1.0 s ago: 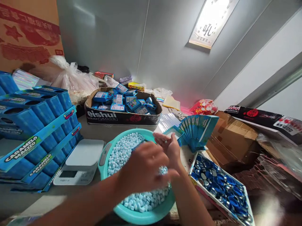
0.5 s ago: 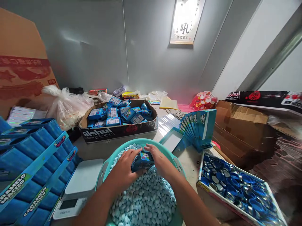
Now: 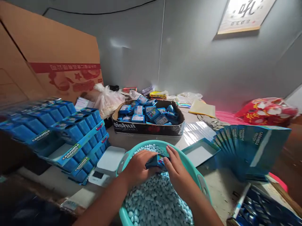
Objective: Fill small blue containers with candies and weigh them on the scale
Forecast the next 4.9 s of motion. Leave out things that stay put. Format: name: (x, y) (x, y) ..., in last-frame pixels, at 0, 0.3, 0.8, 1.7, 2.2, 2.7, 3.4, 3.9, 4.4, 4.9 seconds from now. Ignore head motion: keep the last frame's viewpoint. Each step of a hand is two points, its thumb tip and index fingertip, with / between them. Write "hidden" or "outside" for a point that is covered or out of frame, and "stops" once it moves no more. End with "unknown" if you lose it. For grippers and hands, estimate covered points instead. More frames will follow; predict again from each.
small blue candy container: (156, 163) (156, 157) (145, 145) (110, 155) stops
left hand: (160, 170)/(159, 156) (159, 165)/(157, 153) (145, 150)/(140, 142) (94, 193)/(93, 181) (89, 207)/(93, 207) (88, 208)/(92, 210) (83, 209)/(89, 212) (85, 208)/(88, 214) (87, 209)/(89, 214) (89, 207)/(89, 215)
right hand: (163, 157)/(164, 148) (162, 157)/(165, 143) (176, 151)/(172, 142) (158, 173)/(156, 176) (155, 166)/(157, 170) (155, 164)/(156, 167) (111, 146)/(111, 147) (113, 148)/(106, 145) (131, 150)/(129, 149) (148, 179)/(146, 183)

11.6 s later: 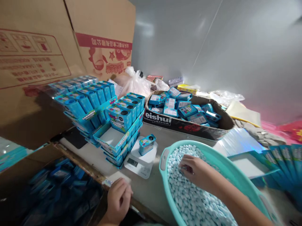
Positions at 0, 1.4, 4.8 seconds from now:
left hand: (126, 185)/(130, 196) (169, 150)/(169, 149) unknown
right hand: (181, 167)/(183, 174) (195, 163)/(189, 157) (196, 165)/(190, 159)

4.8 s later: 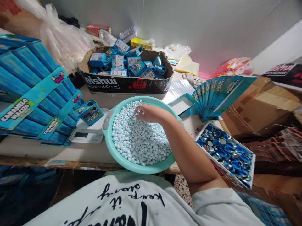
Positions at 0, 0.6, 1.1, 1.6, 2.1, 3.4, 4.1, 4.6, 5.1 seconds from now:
right hand: (137, 117)/(135, 114) (136, 121)/(137, 118) (140, 124)/(139, 122) (140, 118)/(139, 118) (141, 116)/(141, 116) (139, 118)/(139, 117) (142, 126)/(138, 120) (144, 118)/(142, 120) (144, 115)/(142, 116)

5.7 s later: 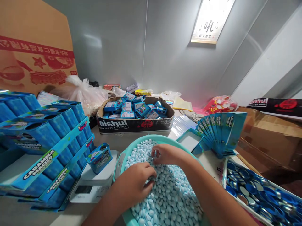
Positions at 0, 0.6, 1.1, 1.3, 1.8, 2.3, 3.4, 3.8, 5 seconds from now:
left hand: (151, 183)/(153, 182) (149, 182)/(155, 185) (148, 182)/(150, 186) (148, 181)/(151, 185) (147, 187)/(151, 186) (147, 182)/(156, 182) (128, 152)/(132, 151) (103, 145)/(106, 143) (134, 164)/(135, 163)

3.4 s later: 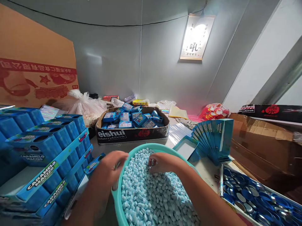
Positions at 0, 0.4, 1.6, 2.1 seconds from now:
left hand: (126, 162)/(129, 160) (102, 155)/(105, 153) (131, 173)/(132, 172) (146, 199)/(142, 196)
right hand: (151, 174)/(149, 167) (151, 174)/(149, 168) (150, 172)/(150, 170) (155, 174)/(152, 174)

